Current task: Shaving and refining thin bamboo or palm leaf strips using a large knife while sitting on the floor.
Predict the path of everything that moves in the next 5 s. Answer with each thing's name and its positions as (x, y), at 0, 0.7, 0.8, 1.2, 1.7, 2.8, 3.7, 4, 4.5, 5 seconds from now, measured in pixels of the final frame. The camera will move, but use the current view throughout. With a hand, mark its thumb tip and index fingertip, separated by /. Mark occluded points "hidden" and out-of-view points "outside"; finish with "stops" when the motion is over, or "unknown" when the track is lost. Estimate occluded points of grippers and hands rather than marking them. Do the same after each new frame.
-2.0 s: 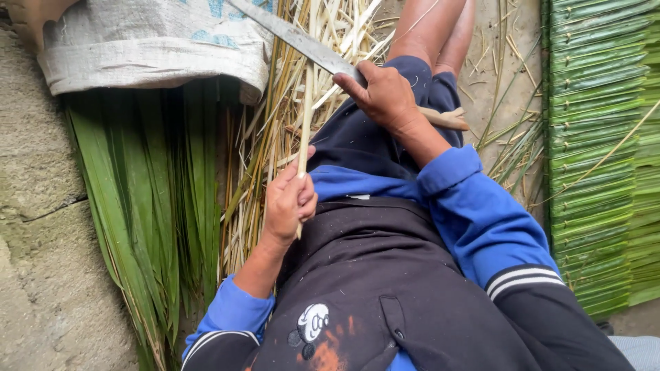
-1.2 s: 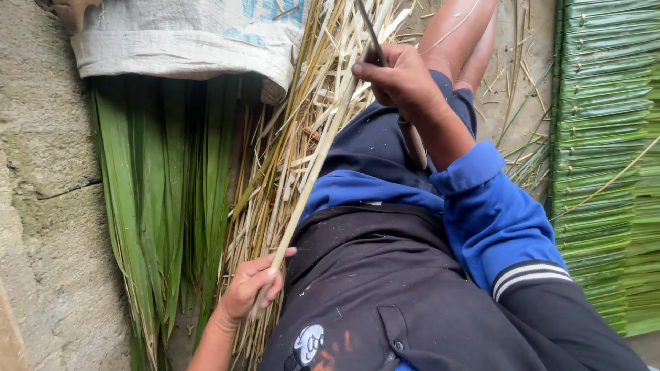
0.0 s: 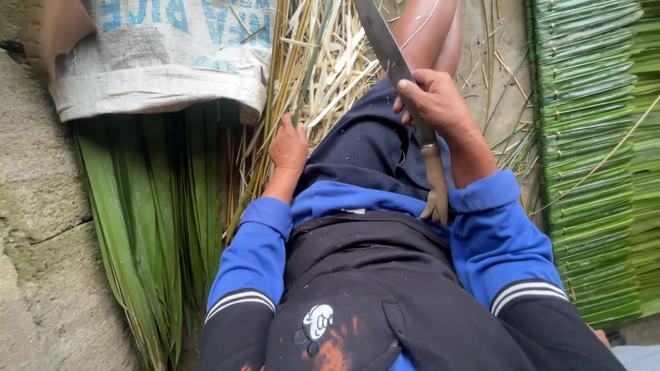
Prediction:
large knife with wooden handle: (403, 80) (405, 77) (409, 76) (409, 74) (401, 60) (418, 61) (408, 65) (415, 62) (403, 72) (390, 77)
long thin bamboo strip: (300, 103) (308, 110) (308, 116) (305, 119) (315, 161) (357, 138) (370, 120) (379, 115) (376, 93) (373, 107)
left hand: (300, 127)/(289, 116) (304, 126)/(305, 124) (304, 129)/(312, 123) (310, 136)/(301, 117) (309, 186)/(309, 166) (369, 126)/(376, 95) (372, 127)/(380, 98) (376, 124)/(386, 97) (373, 105)/(383, 89) (372, 115)/(380, 91)
right hand: (404, 83)/(398, 92) (399, 82)/(402, 94) (403, 80)/(407, 92) (401, 79)/(403, 91) (384, 63)/(388, 66) (372, 75)/(406, 64) (374, 78)/(395, 74) (399, 67)/(402, 71) (372, 93)/(391, 78) (383, 85)/(392, 101)

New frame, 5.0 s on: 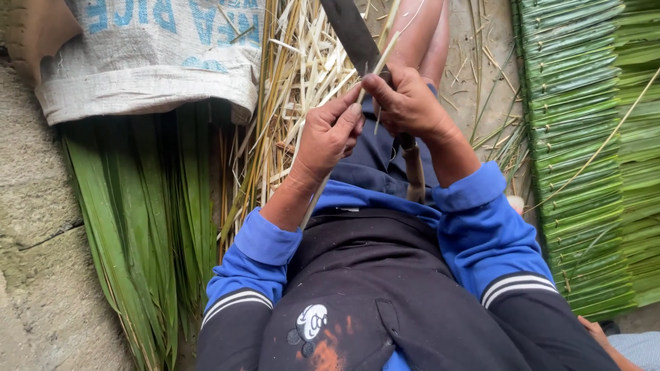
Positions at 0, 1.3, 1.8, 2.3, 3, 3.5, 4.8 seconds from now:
large knife with wooden handle: (375, 70) (386, 66) (383, 68) (367, 68) (343, 82) (379, 55) (374, 72)
long thin bamboo strip: (359, 101) (353, 119) (352, 118) (349, 114) (332, 105) (337, 121) (340, 114)
left hand: (358, 109)/(366, 85) (349, 142)/(359, 126) (350, 140)/(357, 120) (347, 137)/(355, 120) (331, 119)/(341, 120) (322, 165)/(339, 161) (333, 154)/(338, 141)
right hand: (369, 79)/(378, 95) (361, 83)/(371, 79) (354, 88)/(370, 47) (351, 83)/(363, 84) (337, 93)/(343, 108) (360, 50)/(363, 57) (346, 93)/(362, 81)

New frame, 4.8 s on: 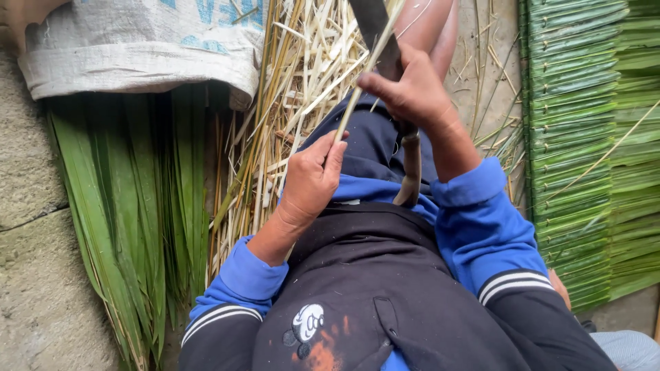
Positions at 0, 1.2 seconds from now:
large knife with wooden handle: (389, 62) (371, 57)
left hand: (341, 146)/(346, 133) (326, 161)/(335, 144)
right hand: (359, 82)/(374, 70) (355, 50)/(365, 74)

